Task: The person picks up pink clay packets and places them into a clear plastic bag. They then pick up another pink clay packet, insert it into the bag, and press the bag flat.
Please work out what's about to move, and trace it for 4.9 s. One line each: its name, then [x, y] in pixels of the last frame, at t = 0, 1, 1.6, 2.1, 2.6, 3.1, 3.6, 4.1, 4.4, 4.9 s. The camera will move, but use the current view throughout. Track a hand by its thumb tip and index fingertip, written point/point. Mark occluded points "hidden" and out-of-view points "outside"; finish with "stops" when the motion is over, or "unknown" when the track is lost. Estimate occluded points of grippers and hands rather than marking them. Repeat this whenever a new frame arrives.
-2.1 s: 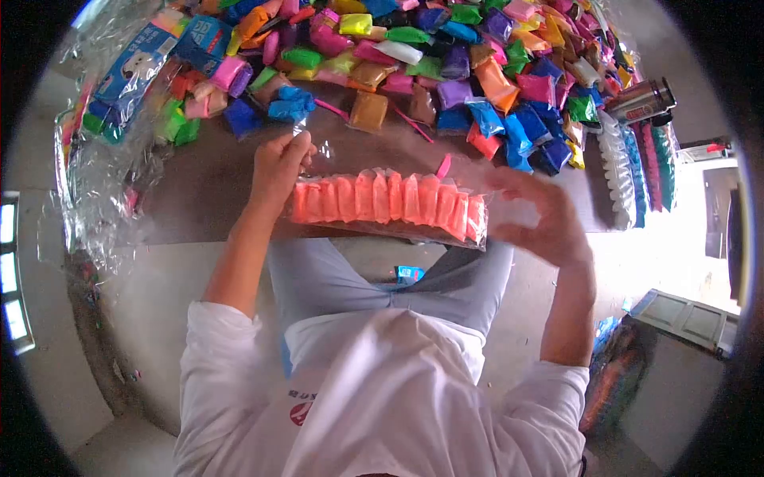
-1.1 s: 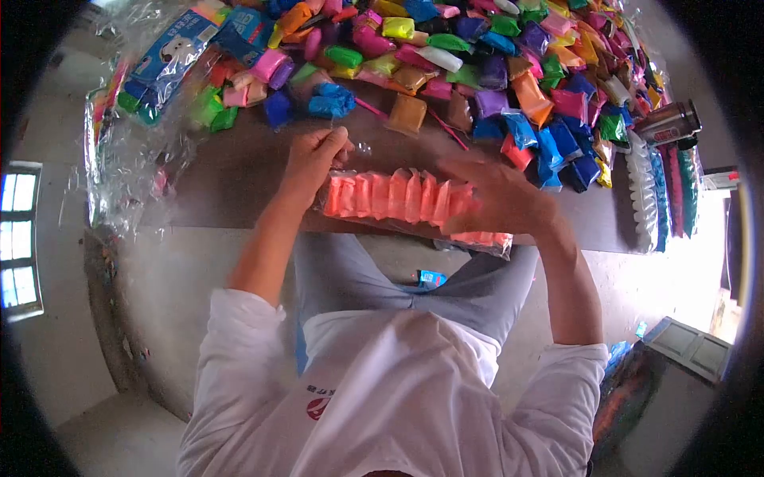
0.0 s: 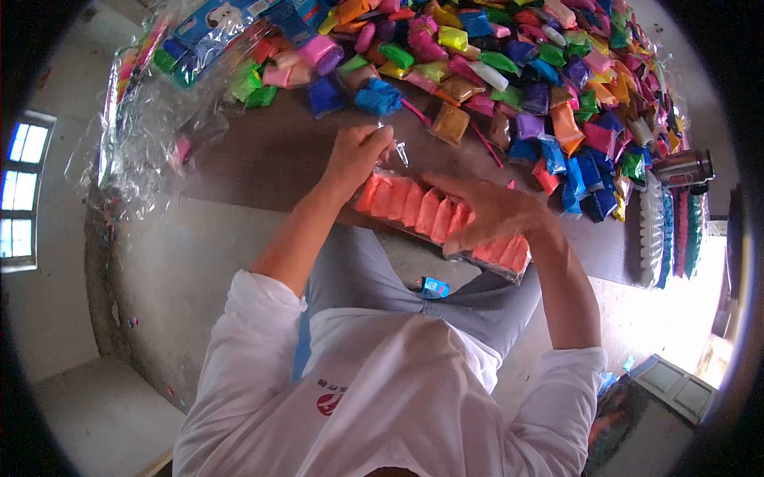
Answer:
clear plastic bag of pink clay packets: [443, 218] [439, 223] [445, 197] [445, 193] [444, 193] [447, 193] [448, 189] stops
left hand: [390, 128]/[392, 149] [381, 127]/[386, 143] [370, 115]/[375, 131] [372, 114]/[376, 132] [375, 137]/[373, 147] [369, 133]/[368, 142] [370, 129]/[368, 138] stops
right hand: [452, 261]/[427, 174] [597, 215]/[562, 156] [531, 179]/[525, 179] [529, 191]/[532, 193] [537, 190]/[538, 184] [539, 193]/[535, 189] [549, 188]/[545, 190] [550, 184]/[542, 182] [554, 200]/[558, 191] [505, 238]/[522, 186]

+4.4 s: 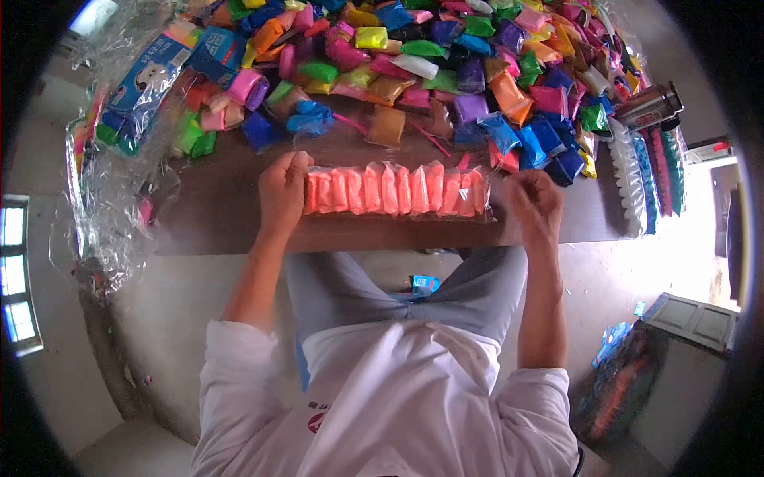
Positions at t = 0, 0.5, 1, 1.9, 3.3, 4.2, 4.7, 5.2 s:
clear plastic bag of pink clay packets: [396, 191] [396, 192] [396, 192] [397, 191] [399, 203] [404, 198] [405, 214] [399, 201]
left hand: [303, 152]/[306, 159] [302, 152]/[308, 161] [298, 151]/[305, 160] [299, 155]/[307, 165] [295, 173]/[306, 180] [295, 171]/[306, 180] [304, 169]/[313, 188] [305, 159]/[307, 169]
right hand: [511, 177]/[515, 166] [467, 229]/[474, 171] [491, 175]/[497, 179] [494, 165]/[487, 164] [514, 183]/[507, 179] [520, 182]/[517, 178] [513, 177]/[506, 177] [504, 168]/[496, 168]

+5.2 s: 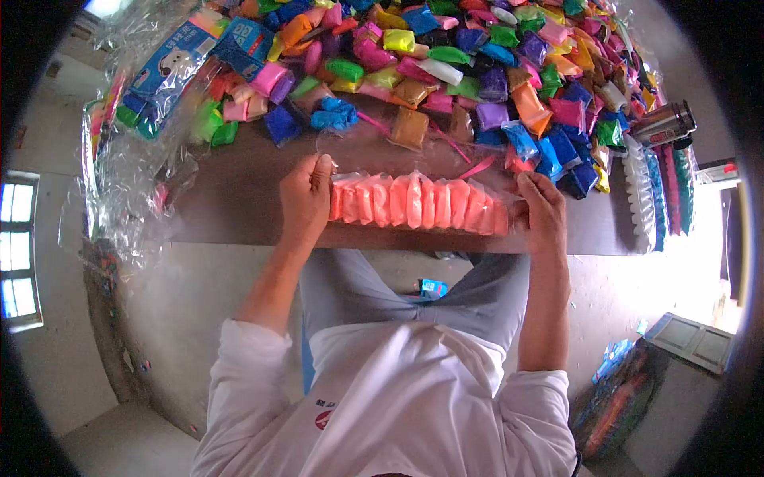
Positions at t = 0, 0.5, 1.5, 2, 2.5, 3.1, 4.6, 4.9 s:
left hand: [329, 155]/[330, 165] [325, 151]/[327, 163] [327, 174]/[327, 172] [342, 180]/[333, 177] [335, 190]/[326, 183] [351, 205]/[337, 199] [341, 221]/[331, 211] [333, 203]/[330, 193]
right hand: [521, 177]/[514, 177] [515, 180]/[509, 173] [498, 196]/[503, 179] [497, 197]/[503, 189] [496, 195]/[503, 187] [497, 194]/[506, 196] [502, 213]/[504, 211] [501, 212]/[508, 213]

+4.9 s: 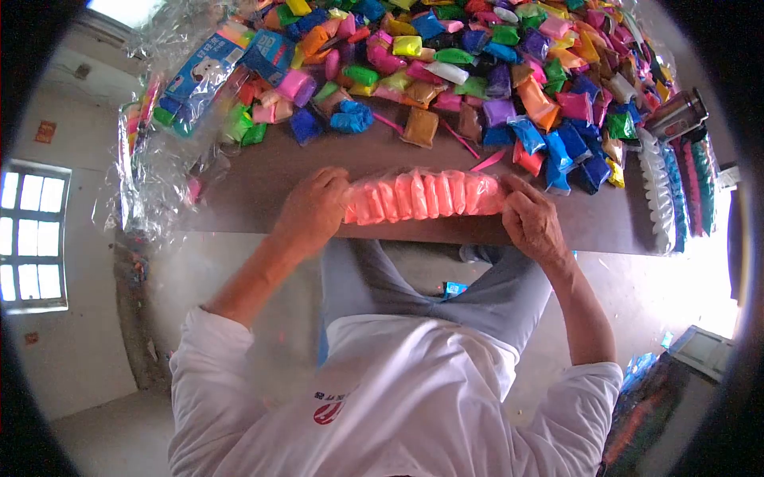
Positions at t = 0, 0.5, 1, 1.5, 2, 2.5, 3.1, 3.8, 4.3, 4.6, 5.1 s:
clear plastic bag of pink clay packets: [424, 196] [428, 201] [429, 203] [430, 203] [421, 205] [412, 205] [437, 202] [449, 200] [443, 200] [442, 217] [428, 205]
left hand: [346, 194]/[345, 185] [347, 213]/[348, 202] [351, 214]/[352, 199] [351, 216]/[351, 200] [350, 215]/[351, 196] [346, 213]/[343, 199] [380, 187]/[378, 177] [379, 192]/[378, 183] [402, 219]/[383, 181] [399, 240]/[386, 193] [374, 229]/[367, 180]
right hand: [507, 204]/[513, 204] [511, 201]/[513, 198] [516, 205]/[511, 182] [521, 227]/[534, 181] [435, 238]/[464, 170] [387, 251]/[395, 193] [393, 247]/[397, 191] [478, 226]/[497, 183] [503, 197]/[517, 158] [504, 226]/[512, 179] [490, 233]/[492, 192]

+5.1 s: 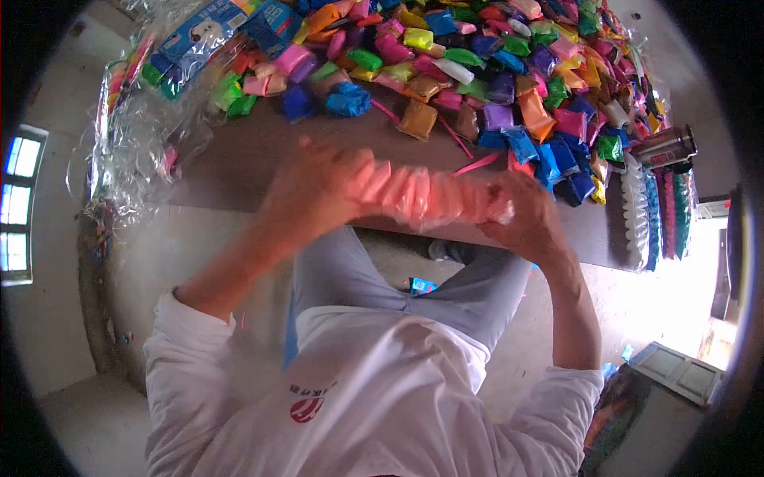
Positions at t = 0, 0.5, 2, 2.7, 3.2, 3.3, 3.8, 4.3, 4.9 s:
clear plastic bag of pink clay packets: [424, 197] [430, 190] [414, 192] [405, 191] [407, 190] [408, 192] stops
left hand: [365, 216]/[364, 164] [380, 211]/[380, 166] [416, 201]/[423, 176] [417, 207]/[417, 179] [421, 202]/[417, 179] [417, 205]/[415, 184] [407, 205]/[414, 178] [417, 205]/[417, 180] [415, 214]/[420, 183]
right hand: [482, 231]/[488, 192] [487, 209]/[499, 157] [494, 196]/[490, 186] [463, 208]/[465, 171] [445, 208]/[440, 177] [453, 205]/[448, 176] [541, 200]/[549, 152] [492, 208]/[493, 180] [481, 193]/[474, 180]

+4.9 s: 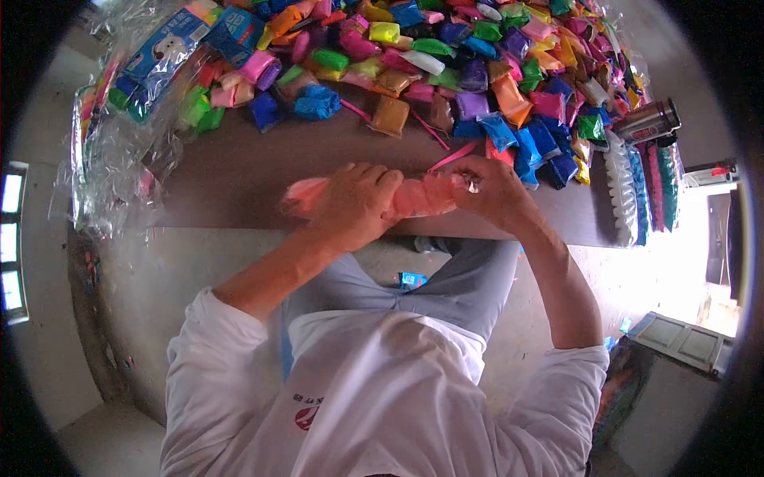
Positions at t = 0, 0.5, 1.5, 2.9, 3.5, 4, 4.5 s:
clear plastic bag of pink clay packets: [384, 197] [384, 195] [382, 193] [379, 178] [349, 191] [340, 174] [346, 167]
left hand: [394, 214]/[396, 182] [394, 212]/[398, 179] [397, 202]/[393, 177] [321, 198]/[316, 162] [238, 191]/[228, 177] [294, 187]/[275, 154] [273, 169]/[276, 167]
right hand: [460, 186]/[453, 173] [480, 196]/[476, 155] [461, 200]/[457, 169] [423, 199]/[433, 168] [380, 219]/[363, 164] [385, 194]/[370, 149] [377, 214]/[368, 144]

